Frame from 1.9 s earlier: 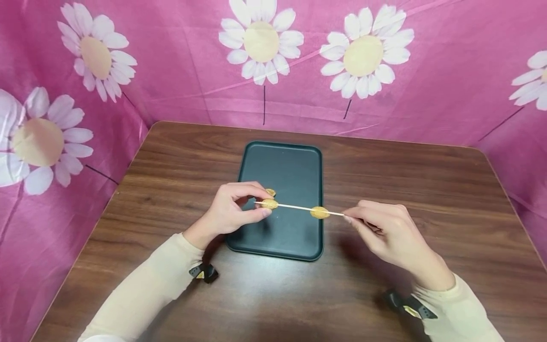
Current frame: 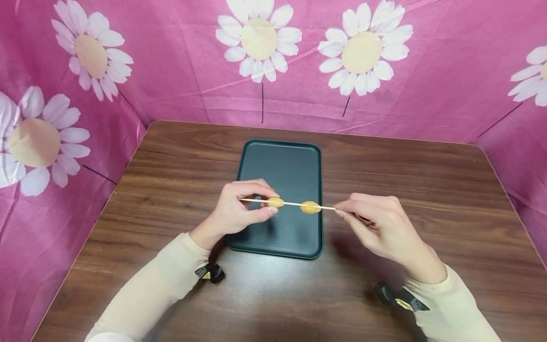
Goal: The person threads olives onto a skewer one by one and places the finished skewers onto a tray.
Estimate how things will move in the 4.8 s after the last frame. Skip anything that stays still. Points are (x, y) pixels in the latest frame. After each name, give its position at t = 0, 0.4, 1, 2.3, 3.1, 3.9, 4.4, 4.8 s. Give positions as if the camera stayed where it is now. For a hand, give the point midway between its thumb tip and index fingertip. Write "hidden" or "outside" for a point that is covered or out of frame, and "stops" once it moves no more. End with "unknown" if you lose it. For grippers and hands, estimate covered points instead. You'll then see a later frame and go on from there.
wooden skewer: (295, 204) (295, 204) (294, 204) (318, 199) (325, 199) (323, 201) stops
yellow-green olive: (310, 207) (309, 208) (307, 207) (330, 203) (335, 203) (334, 206) stops
yellow-green olive: (275, 202) (278, 203) (282, 204) (307, 197) (315, 197) (313, 200) stops
left hand: (282, 208) (284, 209) (288, 209) (268, 189) (268, 195) (267, 194) stops
right hand: (343, 216) (340, 216) (339, 216) (362, 211) (368, 212) stops

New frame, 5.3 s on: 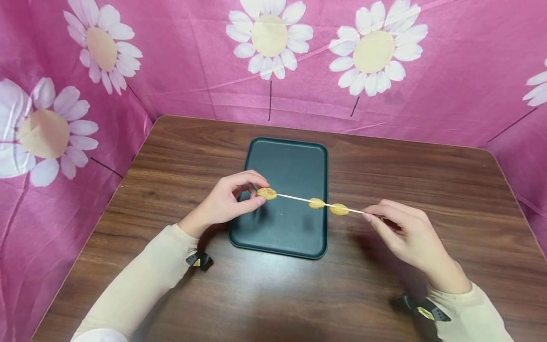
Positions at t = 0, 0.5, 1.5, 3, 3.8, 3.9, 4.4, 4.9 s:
wooden skewer: (327, 205) (326, 205) (328, 205) (326, 207) (322, 208) (321, 208) (318, 208) (314, 207)
yellow-green olive: (338, 209) (338, 209) (339, 208) (338, 211) (335, 212) (334, 211) (330, 211) (326, 210)
yellow-green olive: (316, 203) (315, 203) (317, 202) (315, 205) (311, 206) (310, 206) (307, 207) (302, 206)
yellow-green olive: (267, 193) (268, 193) (271, 194) (272, 198) (274, 202) stops
left hand: (271, 197) (273, 197) (275, 197) (278, 202) (280, 205) stops
right hand: (372, 219) (372, 219) (373, 219) (372, 220) (369, 220) (368, 219) (363, 219) (358, 219)

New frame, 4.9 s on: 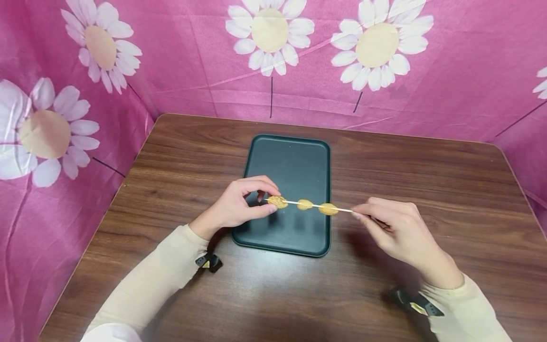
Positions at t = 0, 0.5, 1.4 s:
wooden skewer: (316, 206) (313, 206) (301, 202)
yellow-green olive: (328, 209) (324, 208) (309, 210)
yellow-green olive: (304, 204) (301, 204) (291, 196)
yellow-green olive: (278, 202) (278, 202) (274, 187)
left hand: (284, 206) (284, 205) (275, 178)
right hand: (361, 217) (356, 218) (337, 227)

